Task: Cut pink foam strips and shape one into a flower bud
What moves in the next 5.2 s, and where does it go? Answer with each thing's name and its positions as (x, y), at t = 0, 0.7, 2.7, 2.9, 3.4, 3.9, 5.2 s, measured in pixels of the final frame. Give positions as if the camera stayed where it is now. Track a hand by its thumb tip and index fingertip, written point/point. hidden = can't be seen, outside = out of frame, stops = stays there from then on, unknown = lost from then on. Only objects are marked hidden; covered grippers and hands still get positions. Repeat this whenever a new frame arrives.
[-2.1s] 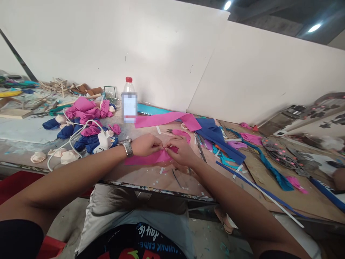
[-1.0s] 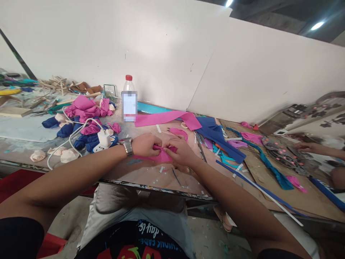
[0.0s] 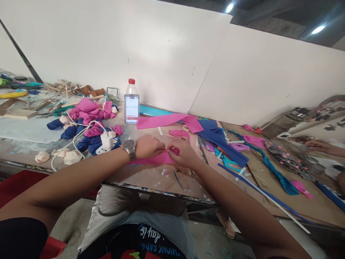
pink foam strip: (162, 158) (162, 157) (155, 161) (156, 160) (159, 158) stops

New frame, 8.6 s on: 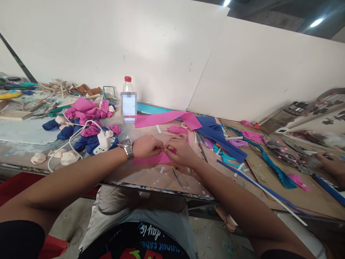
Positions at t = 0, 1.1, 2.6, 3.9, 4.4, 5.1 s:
left hand: (161, 150)/(161, 153) (161, 147)/(161, 150) (159, 148)/(160, 153) (165, 147)/(158, 152) (164, 147)/(157, 153) (163, 147)/(170, 153)

